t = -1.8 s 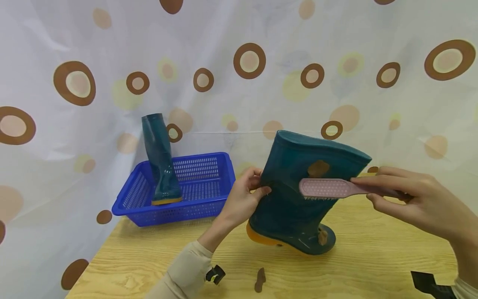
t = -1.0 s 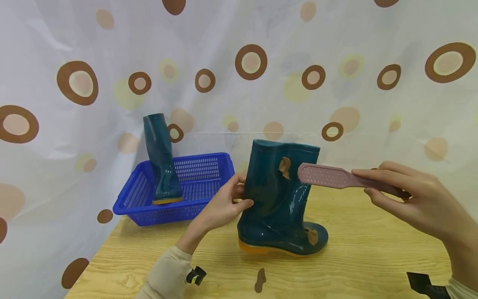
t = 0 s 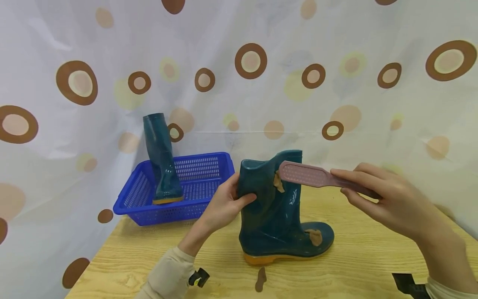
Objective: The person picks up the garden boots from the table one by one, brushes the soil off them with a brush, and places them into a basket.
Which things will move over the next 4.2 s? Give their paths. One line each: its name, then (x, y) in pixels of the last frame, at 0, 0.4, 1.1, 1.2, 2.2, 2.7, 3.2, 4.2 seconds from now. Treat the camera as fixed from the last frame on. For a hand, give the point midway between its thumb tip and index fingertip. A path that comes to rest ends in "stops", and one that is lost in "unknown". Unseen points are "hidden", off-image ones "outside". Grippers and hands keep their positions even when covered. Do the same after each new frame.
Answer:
pink plastic brush: (327, 178) (317, 184) (318, 191) (319, 192) (315, 187) (317, 192) (321, 193) (317, 193)
right hand: (341, 185) (330, 190) (330, 195) (331, 196) (329, 191) (327, 196) (332, 195) (326, 197)

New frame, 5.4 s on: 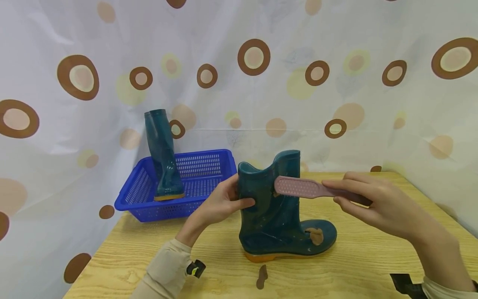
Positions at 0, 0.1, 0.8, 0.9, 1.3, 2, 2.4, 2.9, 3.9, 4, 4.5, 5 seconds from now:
pink plastic brush: (320, 189) (321, 191) (327, 196) (328, 196) (330, 197) (334, 200) (335, 203) (338, 205) (338, 215) (337, 215) (336, 219) (342, 219)
right hand: (330, 193) (331, 194) (339, 200) (340, 199) (340, 199) (344, 201) (345, 204) (346, 205) (348, 212) (348, 213) (346, 216) (352, 218)

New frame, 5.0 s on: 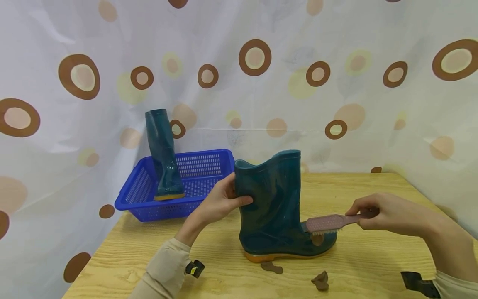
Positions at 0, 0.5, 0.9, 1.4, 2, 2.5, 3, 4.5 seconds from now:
pink plastic brush: (342, 220) (345, 222) (340, 211) (336, 209) (337, 227) (344, 228) (343, 227) (341, 230)
right hand: (353, 218) (356, 219) (350, 208) (343, 209) (344, 225) (352, 229) (351, 228) (349, 232)

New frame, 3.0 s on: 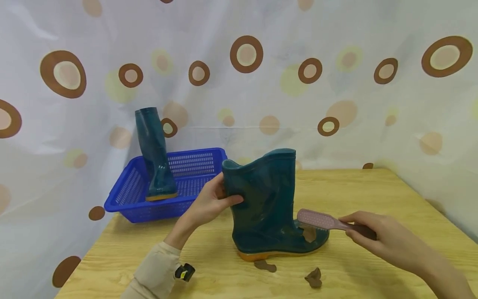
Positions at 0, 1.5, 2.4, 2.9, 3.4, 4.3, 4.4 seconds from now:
pink plastic brush: (335, 223) (333, 227) (329, 229) (334, 231) (339, 232) (337, 225) (334, 227)

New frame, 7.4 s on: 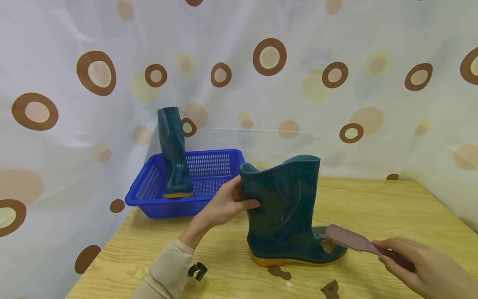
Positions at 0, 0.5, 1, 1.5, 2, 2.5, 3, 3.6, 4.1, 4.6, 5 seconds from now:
pink plastic brush: (367, 245) (352, 236) (353, 242) (369, 243) (352, 240) (355, 243) (363, 246) (351, 242) (353, 245) (365, 249) (363, 244)
right hand: (374, 249) (358, 241) (359, 246) (372, 246) (358, 242) (360, 245) (370, 247) (357, 243) (358, 248) (369, 250) (369, 246)

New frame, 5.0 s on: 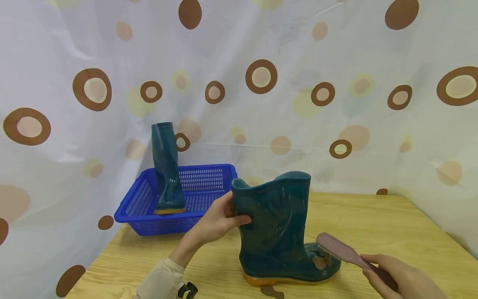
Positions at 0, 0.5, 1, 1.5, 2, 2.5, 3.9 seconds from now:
pink plastic brush: (355, 257) (357, 271) (366, 275) (346, 267) (360, 283) (351, 273) (362, 277)
right hand: (360, 259) (361, 271) (371, 275) (355, 271) (366, 285) (357, 276) (368, 280)

